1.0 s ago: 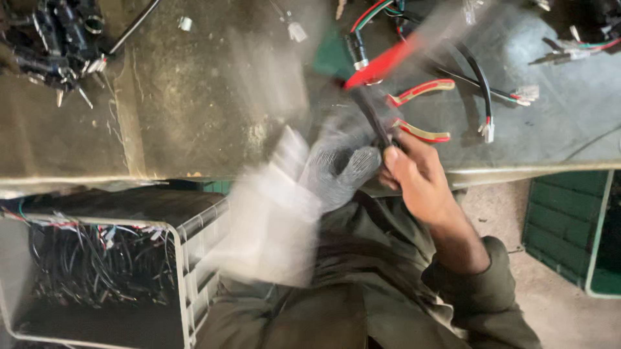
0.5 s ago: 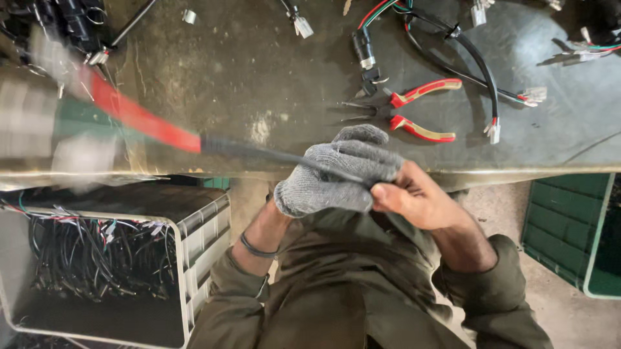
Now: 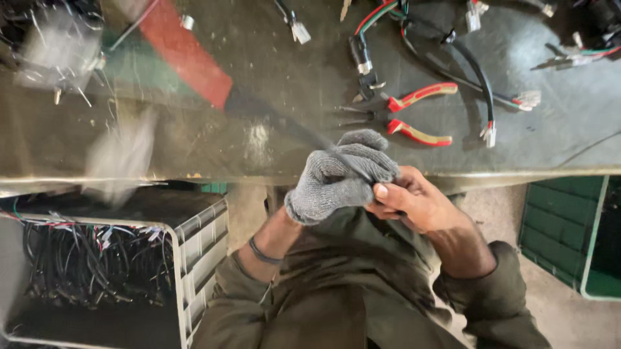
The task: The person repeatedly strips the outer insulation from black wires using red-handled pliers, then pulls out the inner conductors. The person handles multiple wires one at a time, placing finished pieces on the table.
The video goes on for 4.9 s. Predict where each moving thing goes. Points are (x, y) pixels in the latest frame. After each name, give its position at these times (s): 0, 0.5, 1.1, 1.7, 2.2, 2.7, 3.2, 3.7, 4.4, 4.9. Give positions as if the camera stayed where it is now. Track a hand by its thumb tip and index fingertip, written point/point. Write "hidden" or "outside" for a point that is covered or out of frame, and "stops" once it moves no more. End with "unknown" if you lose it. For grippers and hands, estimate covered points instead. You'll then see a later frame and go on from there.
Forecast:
red-handled pliers: (396, 115) (396, 115) (450, 149) (409, 164) (407, 171) (394, 173) (406, 183) (412, 118) (418, 117) (418, 117)
black key switch with long cable: (315, 141) (358, 80) (435, 119) (445, 132) (442, 126) (433, 110) (451, 158) (180, 99) (113, 11) (113, 11)
black key switch with cable: (359, 47) (359, 47) (359, 47) (359, 47) (359, 47) (359, 47) (359, 47) (359, 47) (401, 103) (365, 139)
left hand: (371, 198)/(382, 181) (365, 155)/(372, 114) (360, 168)/(378, 155) (372, 206)/(373, 149) (379, 186)/(363, 140) (367, 174)/(358, 122) (385, 218)/(389, 153) (210, 106)/(173, 61) (393, 126)/(399, 72) (346, 155)/(345, 122)
right hand: (381, 189)/(365, 191) (390, 149)/(395, 128) (440, 162)/(422, 152) (383, 157)/(400, 143) (394, 167)/(402, 156) (381, 174)/(394, 156) (371, 172)/(384, 159) (395, 123)/(423, 77) (435, 98)/(438, 86) (367, 155)/(367, 146)

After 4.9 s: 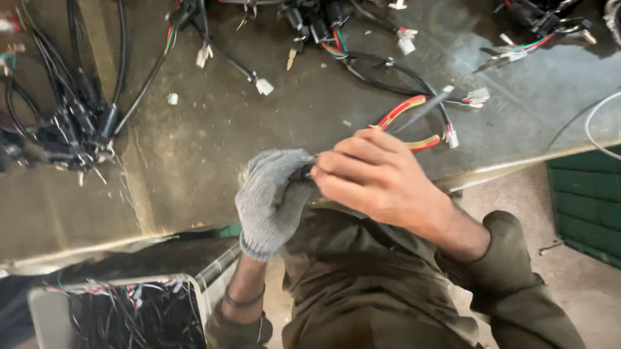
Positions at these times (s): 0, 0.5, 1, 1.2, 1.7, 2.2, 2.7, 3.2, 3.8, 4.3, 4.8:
black key switch with cable: (325, 167) (333, 156) hidden hidden hidden hidden hidden hidden hidden hidden hidden
black key switch with cable and ring nut: (388, 62) (388, 62) (388, 62) (390, 64) (353, 125) (301, 231) (287, 187) (416, 181) (318, 147) (297, 190) (295, 198)
left hand: (316, 184)/(304, 155) (325, 202)/(310, 173) (293, 187)/(268, 156) (309, 187)/(289, 155) (336, 166)/(329, 148) (327, 175)/(336, 157) (253, 177)/(283, 187) (395, 205)/(408, 180) (313, 175)/(312, 149) (351, 186)/(320, 180) (327, 201)/(314, 187)
right hand: (331, 181)/(325, 173) (317, 177)/(317, 164) outside (400, 61)/(412, 37) (380, 104)/(391, 81) (336, 227)/(330, 209) (326, 203)/(333, 178) (503, 121)/(453, 150) (349, 177)/(341, 170) (357, 186)/(347, 163) (358, 180)/(349, 158)

